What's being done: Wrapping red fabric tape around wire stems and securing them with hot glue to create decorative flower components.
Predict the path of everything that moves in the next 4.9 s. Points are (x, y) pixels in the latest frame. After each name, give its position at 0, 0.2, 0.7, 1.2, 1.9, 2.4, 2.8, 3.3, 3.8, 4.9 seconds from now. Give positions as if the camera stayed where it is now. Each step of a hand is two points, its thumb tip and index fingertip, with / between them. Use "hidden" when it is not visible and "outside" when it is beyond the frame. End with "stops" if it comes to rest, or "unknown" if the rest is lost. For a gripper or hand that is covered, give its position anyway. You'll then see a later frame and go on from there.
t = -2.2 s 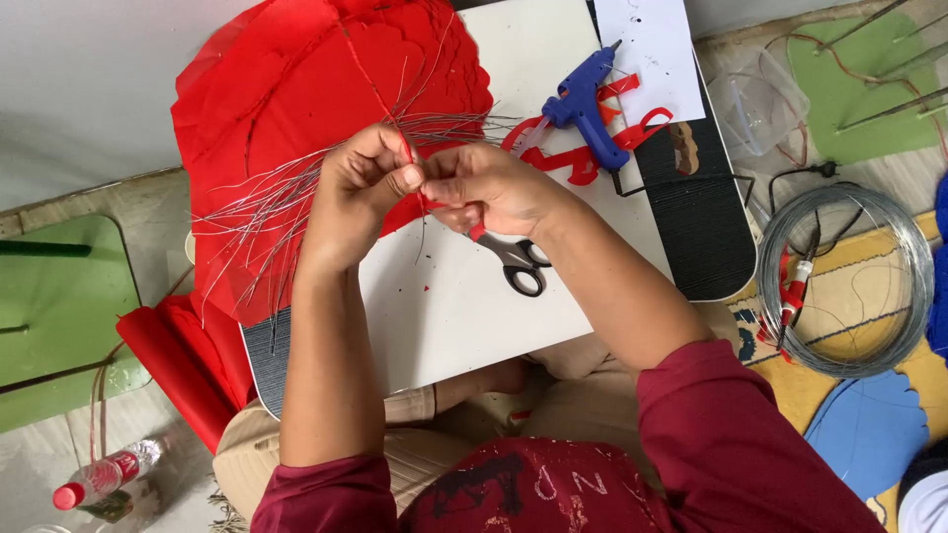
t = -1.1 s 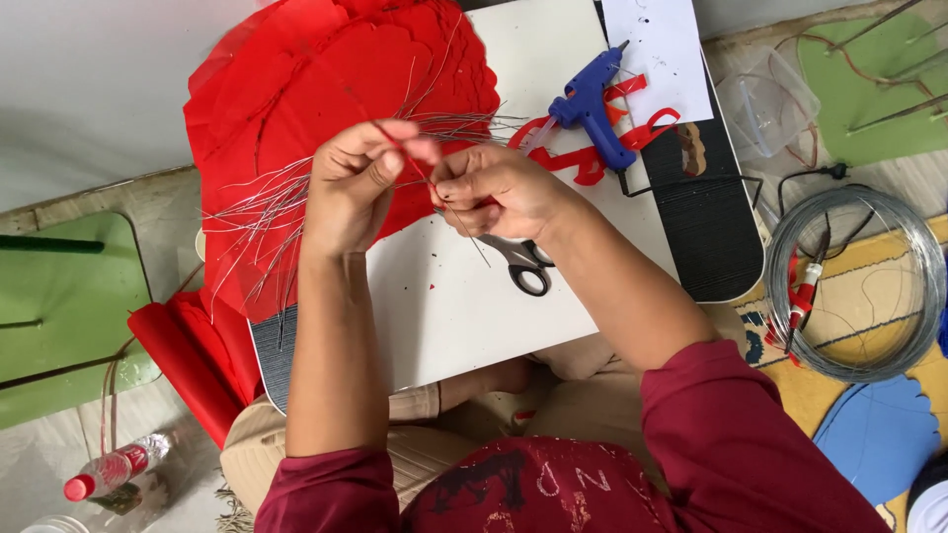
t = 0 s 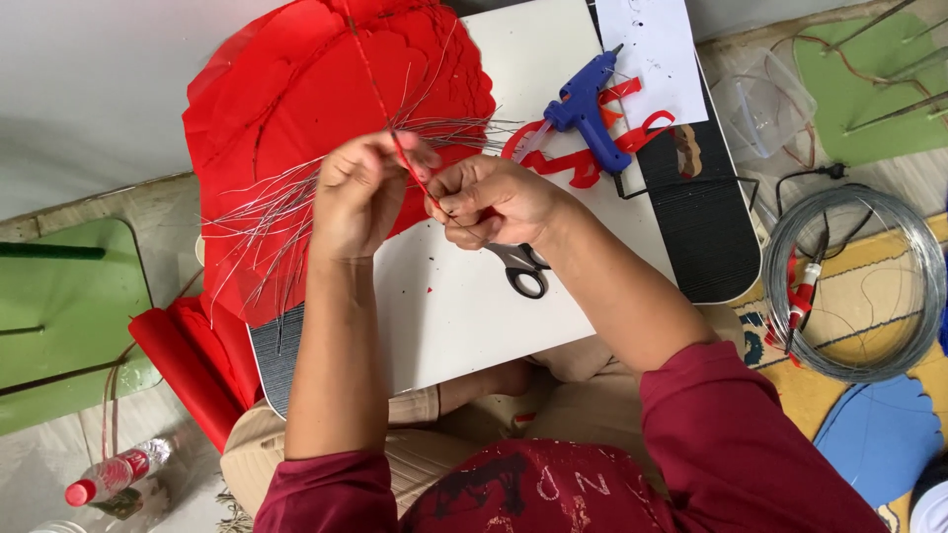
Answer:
wire stem wrapped in red tape: (373, 86) (347, 100) (360, 102) (364, 101) (338, 90) (367, 78) (335, 88) (263, 106) (249, 121) (228, 134)
left hand: (374, 152)/(414, 144) (384, 163)/(395, 164) (393, 155)/(405, 162) (422, 180)/(422, 173) (416, 145)/(399, 143) (419, 153)/(409, 143) (439, 175)/(435, 167) (441, 172)/(435, 169) (439, 155)/(431, 156) (387, 140)/(381, 137)
right hand: (443, 209)/(442, 217) (438, 218)/(436, 226) (442, 205)/(440, 213) (439, 199)/(435, 212) (429, 172)/(425, 189) (431, 171)/(426, 178) (443, 170)/(441, 181) (442, 162)/(444, 178) (451, 157)/(444, 162) (541, 63)/(526, 91)

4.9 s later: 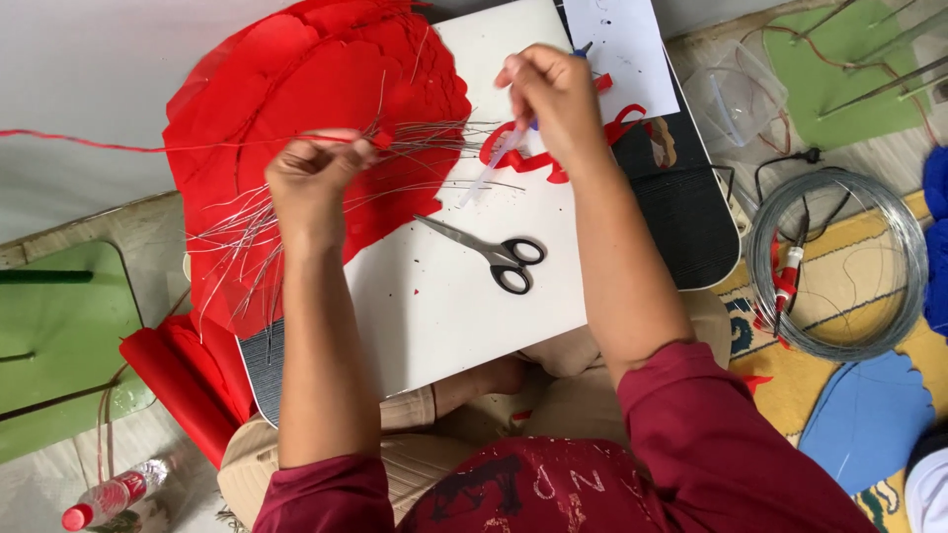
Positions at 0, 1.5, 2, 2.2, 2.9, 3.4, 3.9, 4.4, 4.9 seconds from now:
wire stem wrapped in red tape: (207, 145) (302, 131) (318, 122) (319, 122) (326, 123) (321, 122) (320, 122) (227, 163) (218, 186)
black-handled scissors: (487, 250) (505, 288) (481, 266) (482, 266) (477, 273) (480, 272) (487, 266) (511, 277) (508, 272)
short piece of red fabric tape: hidden (432, 180) (468, 190) (479, 196) (467, 215) (472, 209) (441, 232) (411, 254) (411, 254)
left hand: (365, 144)/(359, 142) (399, 202)/(388, 186) (426, 223)/(421, 208) (432, 223)/(426, 207) (446, 223)/(440, 206) (440, 224)/(436, 205) (435, 223)/(429, 207) (390, 153)/(376, 147) (348, 139)/(334, 132)
right hand: (509, 62)/(497, 89) (544, 350)/(486, 316) (479, 323)/(463, 281) (476, 321)/(469, 284) (462, 327)/(464, 288) (462, 328)/(466, 291) (463, 311)/(476, 288) (534, 289)/(533, 251) (564, 128)/(587, 80)

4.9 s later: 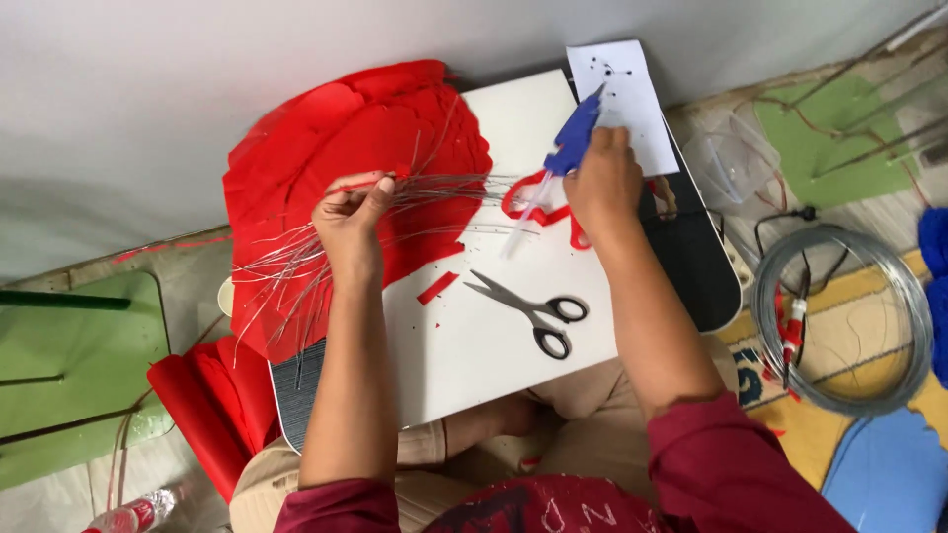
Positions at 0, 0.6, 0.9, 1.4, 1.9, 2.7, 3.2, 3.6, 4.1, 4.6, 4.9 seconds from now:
blue hot glue gun: (575, 136) (485, 194) (483, 196) (477, 202) (491, 197) stops
left hand: (393, 181)/(381, 175) (400, 179)/(387, 172) (405, 181)/(390, 174) (402, 180)/(389, 173) (403, 182)/(390, 175) (402, 185)/(389, 181) (418, 186)/(407, 184) stops
right hand: (577, 179)/(598, 139) (476, 220)/(485, 222) (476, 216)/(488, 221) (469, 227)/(485, 219) (479, 219)/(496, 219) (482, 224)/(497, 223) (480, 227)/(495, 228) (483, 218)/(495, 221) (486, 220)/(499, 224) stops

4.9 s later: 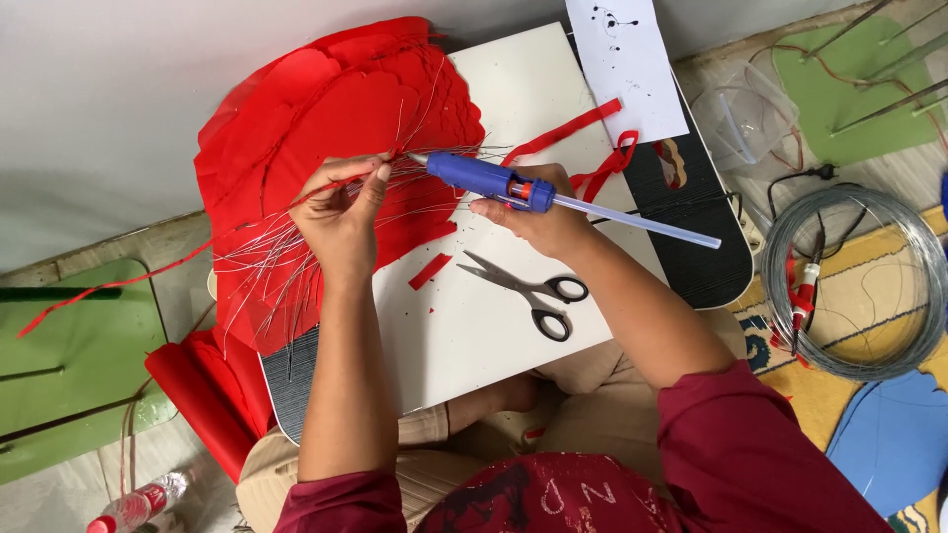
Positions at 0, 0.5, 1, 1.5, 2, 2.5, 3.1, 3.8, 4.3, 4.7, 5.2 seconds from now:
wire stem wrapped in red tape: (261, 219) (259, 211) (262, 204) (259, 206) (261, 207) (266, 174) (280, 155) (282, 144) (345, 124) (355, 118) (365, 116)
blue hot glue gun: (487, 179) (493, 179) (494, 181) (488, 190) (517, 147) (560, 127) stops
left hand: (396, 166)/(381, 165) (402, 171)/(387, 169) (400, 173)/(385, 169) (393, 169)/(378, 167) (375, 165)/(361, 164) (418, 195)/(406, 184) (428, 187)/(418, 175) (435, 195)/(424, 180) (442, 202)/(435, 180) (445, 206)/(442, 178) (444, 200)/(437, 191)
right hand: (476, 204)/(495, 209) (481, 206)/(499, 213) (482, 202)/(498, 204) (478, 215)/(505, 214) (519, 168)/(535, 147) (548, 131)/(533, 108) (454, 178)/(434, 181) (452, 190)/(437, 192) (445, 203)/(440, 201) (446, 206)/(444, 210) (444, 209)/(445, 213)

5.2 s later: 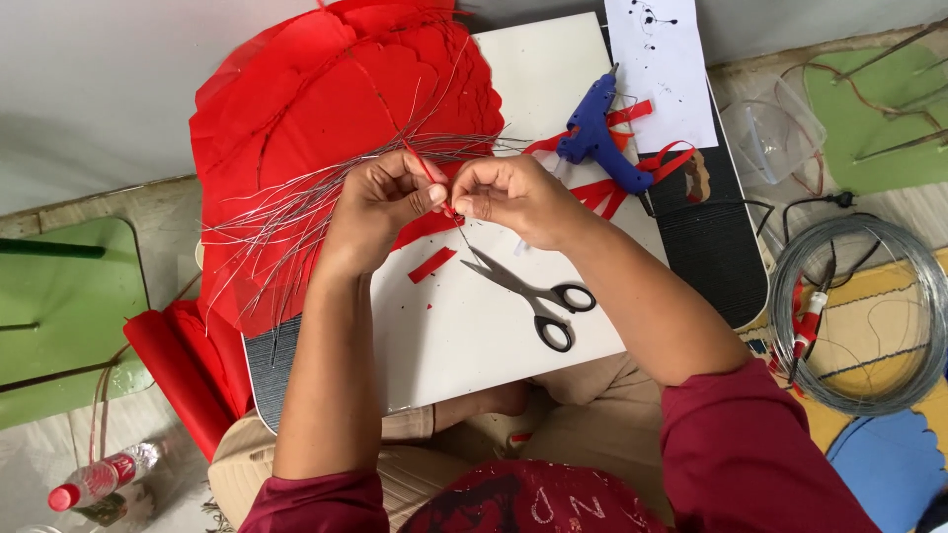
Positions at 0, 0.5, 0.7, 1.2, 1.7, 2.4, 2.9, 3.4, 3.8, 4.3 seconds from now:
wire stem wrapped in red tape: (378, 95) (407, 105) (386, 106) (333, 113) (339, 109) (382, 104) (333, 114) (326, 121) (301, 121) (361, 96)
left hand: (455, 196)/(448, 185) (443, 192)/(445, 181) (447, 187)/(438, 184) (442, 184)/(426, 187) (435, 186)/(423, 184) (460, 214)/(448, 207) (452, 201)/(430, 203) (446, 190)/(419, 197) (447, 187)/(422, 192) (429, 157)/(420, 166)
right hand: (454, 206)/(454, 210) (448, 207)/(449, 211) (448, 203)/(446, 210) (451, 200)/(452, 207) (456, 197)/(448, 202) (452, 232)/(452, 232) (460, 229)/(458, 227) (455, 225)/(454, 217) (452, 217)/(446, 214) (454, 190)/(454, 201)

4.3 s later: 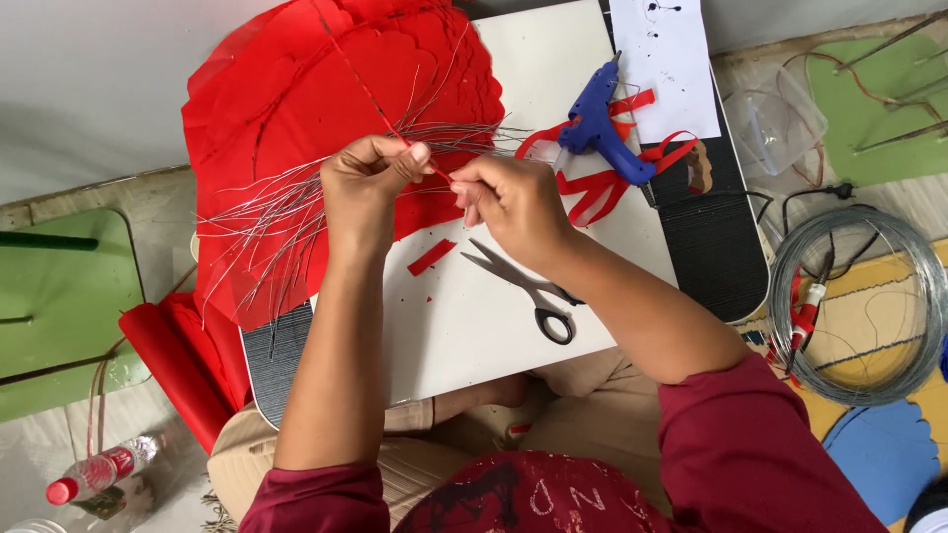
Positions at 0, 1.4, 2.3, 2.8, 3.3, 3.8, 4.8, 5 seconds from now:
wire stem wrapped in red tape: (360, 81) (321, 84) (252, 158) (256, 131) (339, 56) (300, 20) (352, 61) (352, 61)
left hand: (430, 145)/(420, 155) (440, 158)/(427, 152) (435, 143)/(416, 150) (442, 149)/(422, 153) (427, 147)/(420, 106) (358, 129)/(363, 102) (467, 146)/(468, 121) (458, 160)/(452, 124)
right hand: (455, 179)/(456, 190) (462, 188)/(457, 192) (468, 173)/(468, 176) (463, 172)/(458, 173) (461, 181)/(455, 204) (506, 110)/(489, 119) (521, 104)/(517, 109) (512, 115)/(510, 156)

